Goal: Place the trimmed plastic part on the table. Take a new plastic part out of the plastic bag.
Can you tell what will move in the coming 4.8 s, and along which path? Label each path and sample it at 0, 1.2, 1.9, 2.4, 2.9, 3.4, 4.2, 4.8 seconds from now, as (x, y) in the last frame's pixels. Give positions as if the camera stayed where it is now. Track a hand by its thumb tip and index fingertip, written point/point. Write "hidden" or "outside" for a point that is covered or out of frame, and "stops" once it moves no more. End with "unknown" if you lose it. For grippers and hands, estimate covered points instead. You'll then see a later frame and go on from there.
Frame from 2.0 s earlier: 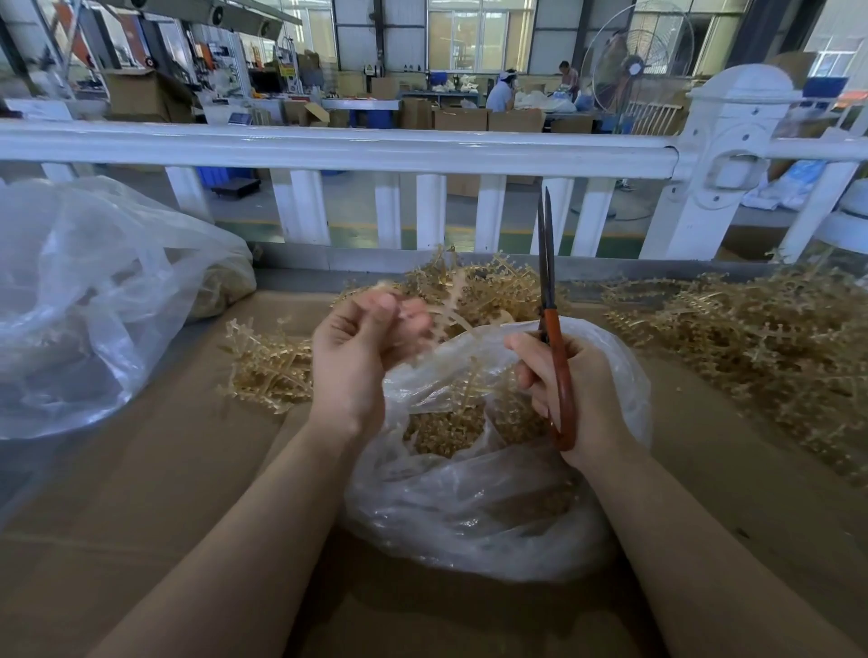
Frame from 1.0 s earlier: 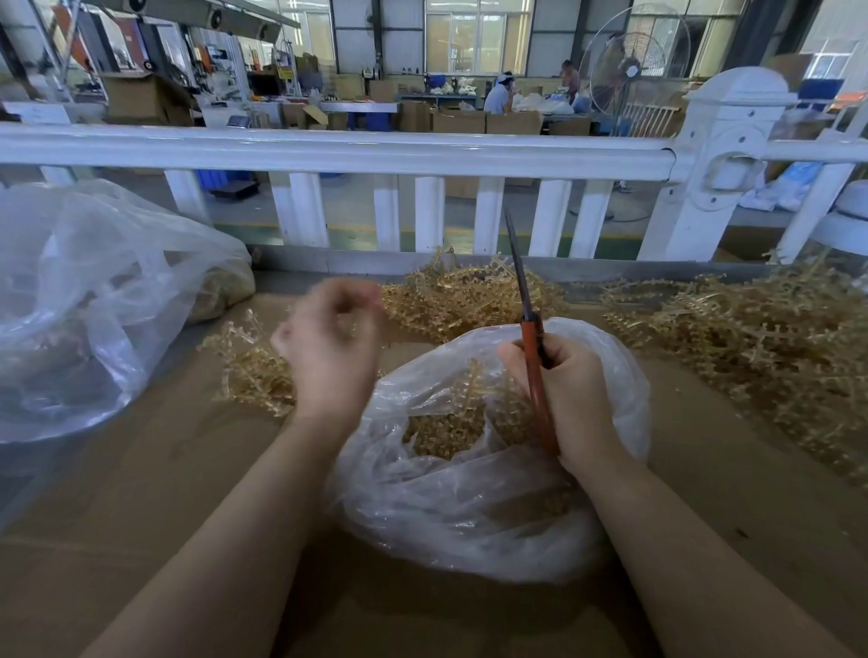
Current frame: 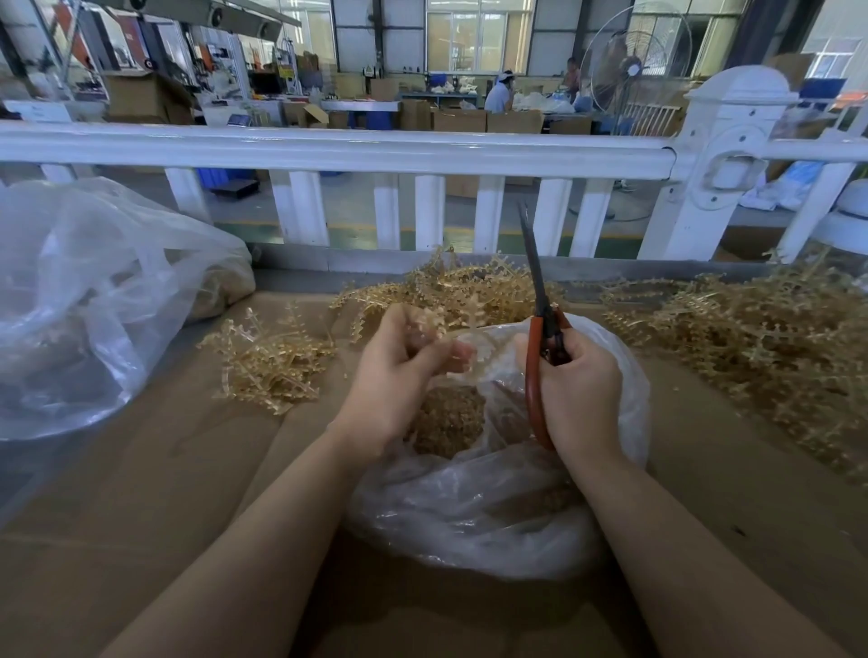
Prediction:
red-handled scissors: (545, 315) (526, 324) (520, 326) (518, 328) (504, 333) (486, 350) stops
gold plastic sprig: (458, 339) (448, 338) (444, 345) (432, 342) (398, 310) (390, 308) stops
left hand: (445, 344)/(432, 339) (491, 371)/(469, 345) (486, 380)/(487, 371) (479, 371)/(478, 358) (445, 332)/(444, 315) (440, 328)/(433, 318) (438, 328)/(435, 323) (436, 332)/(438, 327)
right hand: (523, 328)/(527, 360) (482, 354)/(488, 355) (481, 352)/(485, 360) (480, 359)/(485, 364) (465, 356)/(491, 358) (456, 380)/(494, 368) (462, 374)/(505, 377) (461, 378)/(501, 379)

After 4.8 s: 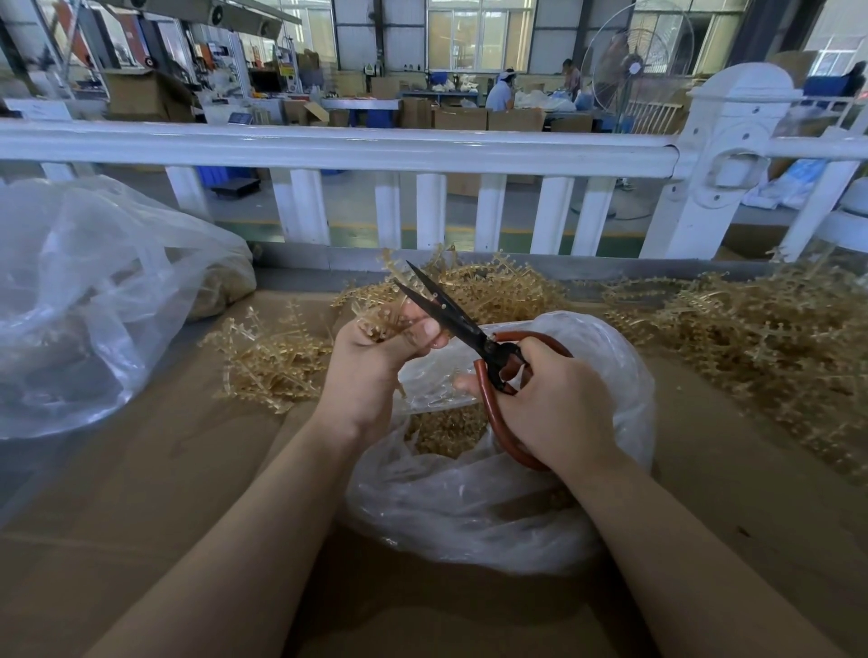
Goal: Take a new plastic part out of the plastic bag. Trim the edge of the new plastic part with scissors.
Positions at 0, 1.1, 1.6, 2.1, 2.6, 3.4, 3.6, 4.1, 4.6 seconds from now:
gold plastic sprig: (389, 304) (402, 317) (412, 320) (410, 320) (411, 316) (426, 339) (429, 343) stops
left hand: (437, 330)/(439, 326) (442, 337)/(438, 337) (445, 344)/(445, 344) (447, 342)/(443, 341) (457, 333)/(446, 314) (436, 331)/(438, 324) (438, 334)/(439, 328) (434, 332)/(443, 329) (444, 342)/(448, 340)

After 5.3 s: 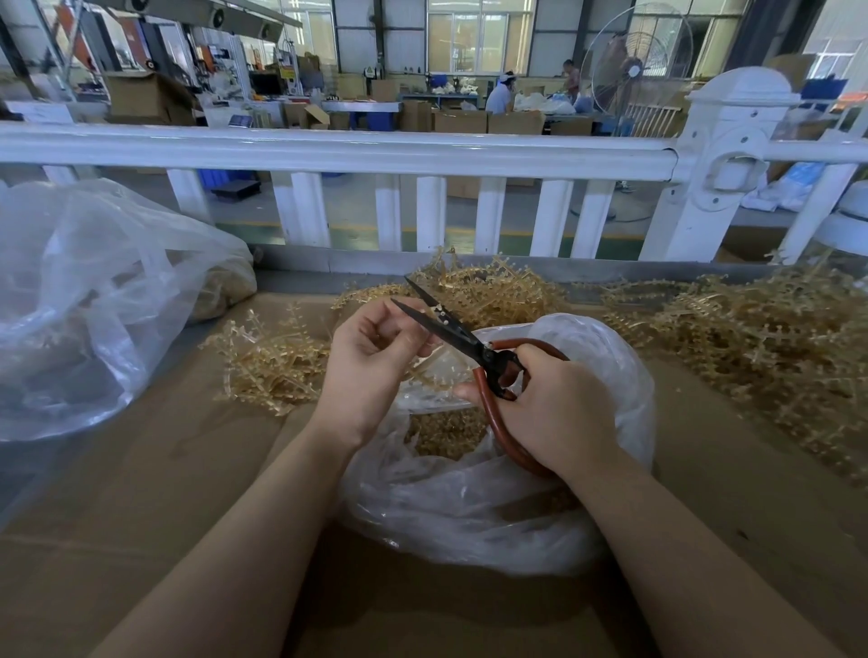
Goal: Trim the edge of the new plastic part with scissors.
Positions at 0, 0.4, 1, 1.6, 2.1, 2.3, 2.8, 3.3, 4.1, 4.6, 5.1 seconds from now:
red-handled scissors: (487, 358) (485, 359) (485, 358) (499, 336) (496, 334) (490, 340) (483, 356) (484, 355) stops
left hand: (421, 325)/(427, 316) (425, 329)/(422, 328) (426, 326)/(419, 305) (444, 336)/(444, 325) (450, 342)/(452, 330) (428, 327)/(428, 312) (422, 326)/(422, 316) (424, 324)/(428, 310) (432, 333)/(434, 335) (441, 335)/(442, 340) (425, 338)/(437, 347)
right hand: (460, 381)/(493, 372) (457, 384)/(490, 372) (458, 380)/(487, 368) (468, 359)/(485, 370) (473, 361)/(483, 362) (456, 367)/(485, 358) (453, 385)/(487, 366) (452, 384)/(495, 372) (456, 374)/(501, 375) (461, 374)/(503, 377) (457, 375)/(514, 375)

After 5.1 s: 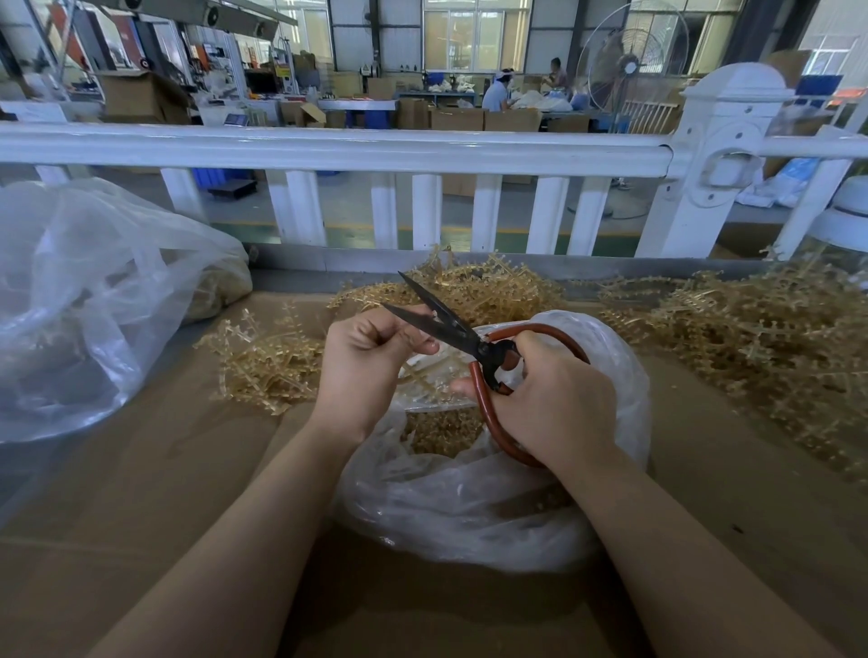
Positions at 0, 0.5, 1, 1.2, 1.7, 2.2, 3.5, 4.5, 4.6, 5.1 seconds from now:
red-handled scissors: (484, 353) (482, 352) (489, 339) (489, 335) (559, 305) (540, 309) (475, 351) stops
gold plastic sprig: (427, 361) (425, 361) (429, 362) (439, 365) (472, 331) (446, 323) (386, 302) stops
left hand: (419, 336)/(430, 345) (422, 325)/(429, 342) (425, 325)/(431, 313) (438, 330)/(440, 314) (470, 374)/(452, 338) (463, 364)/(463, 363) (420, 331)/(423, 336) (430, 332)/(426, 337) stops
right hand: (451, 373)/(508, 373) (453, 372)/(501, 377) (454, 367)/(478, 366) (460, 370)/(468, 360) (508, 329)/(503, 340) (491, 337)/(485, 340) (443, 378)/(484, 364) (447, 370)/(494, 372) (446, 371)/(495, 373) (448, 373)/(490, 369)

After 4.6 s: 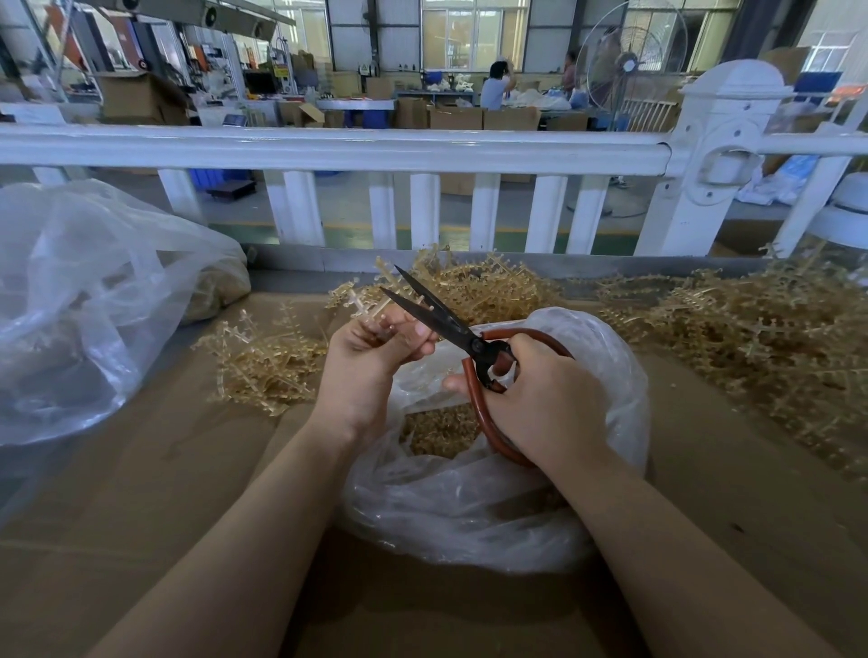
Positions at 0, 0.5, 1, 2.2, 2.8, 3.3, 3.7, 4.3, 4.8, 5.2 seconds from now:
red-handled scissors: (479, 349) (478, 348) (480, 348) (482, 350) (482, 341) (496, 327) (503, 321) (502, 320) (477, 340) (477, 343)
gold plastic sprig: (384, 301) (385, 302) (386, 307) (387, 305) (395, 308) (429, 317) (434, 320) (435, 321) (409, 317) (403, 318)
left hand: (429, 330)/(426, 336) (428, 331)/(420, 338) (431, 337)/(428, 342) (431, 338)/(429, 335) (434, 339)/(433, 330) (463, 361)/(462, 354) (467, 368)/(467, 355) (473, 373)/(465, 356) (429, 326)/(429, 332) (427, 328)/(423, 333)
right hand: (447, 370)/(495, 372) (449, 372)/(490, 367) (450, 370)/(497, 372) (455, 370)/(490, 369) (456, 365)/(475, 352) (467, 350)/(472, 362) (471, 348)/(472, 360) (472, 351)/(470, 365) (451, 366)/(478, 358) (448, 373)/(499, 360)

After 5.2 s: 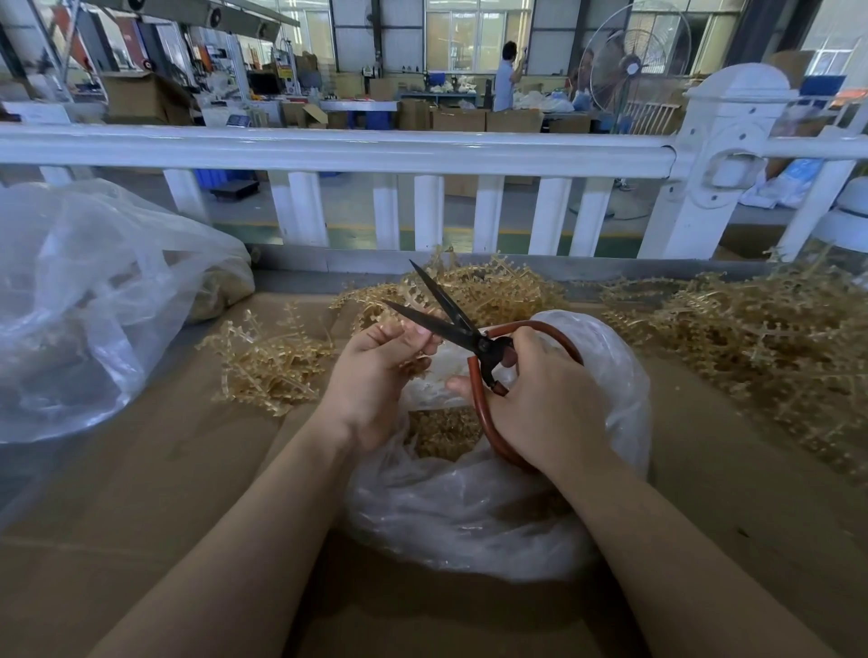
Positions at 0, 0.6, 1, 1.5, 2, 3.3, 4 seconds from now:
gold plastic sprig: (407, 320) (405, 317) (410, 316) (405, 318) (394, 324) (422, 330) (429, 333)
left hand: (431, 331)/(428, 336) (423, 327)/(427, 327) (426, 325)/(430, 327) (420, 309)/(417, 322) (422, 328)/(418, 324) (440, 338)/(439, 335) (427, 327)/(432, 320)

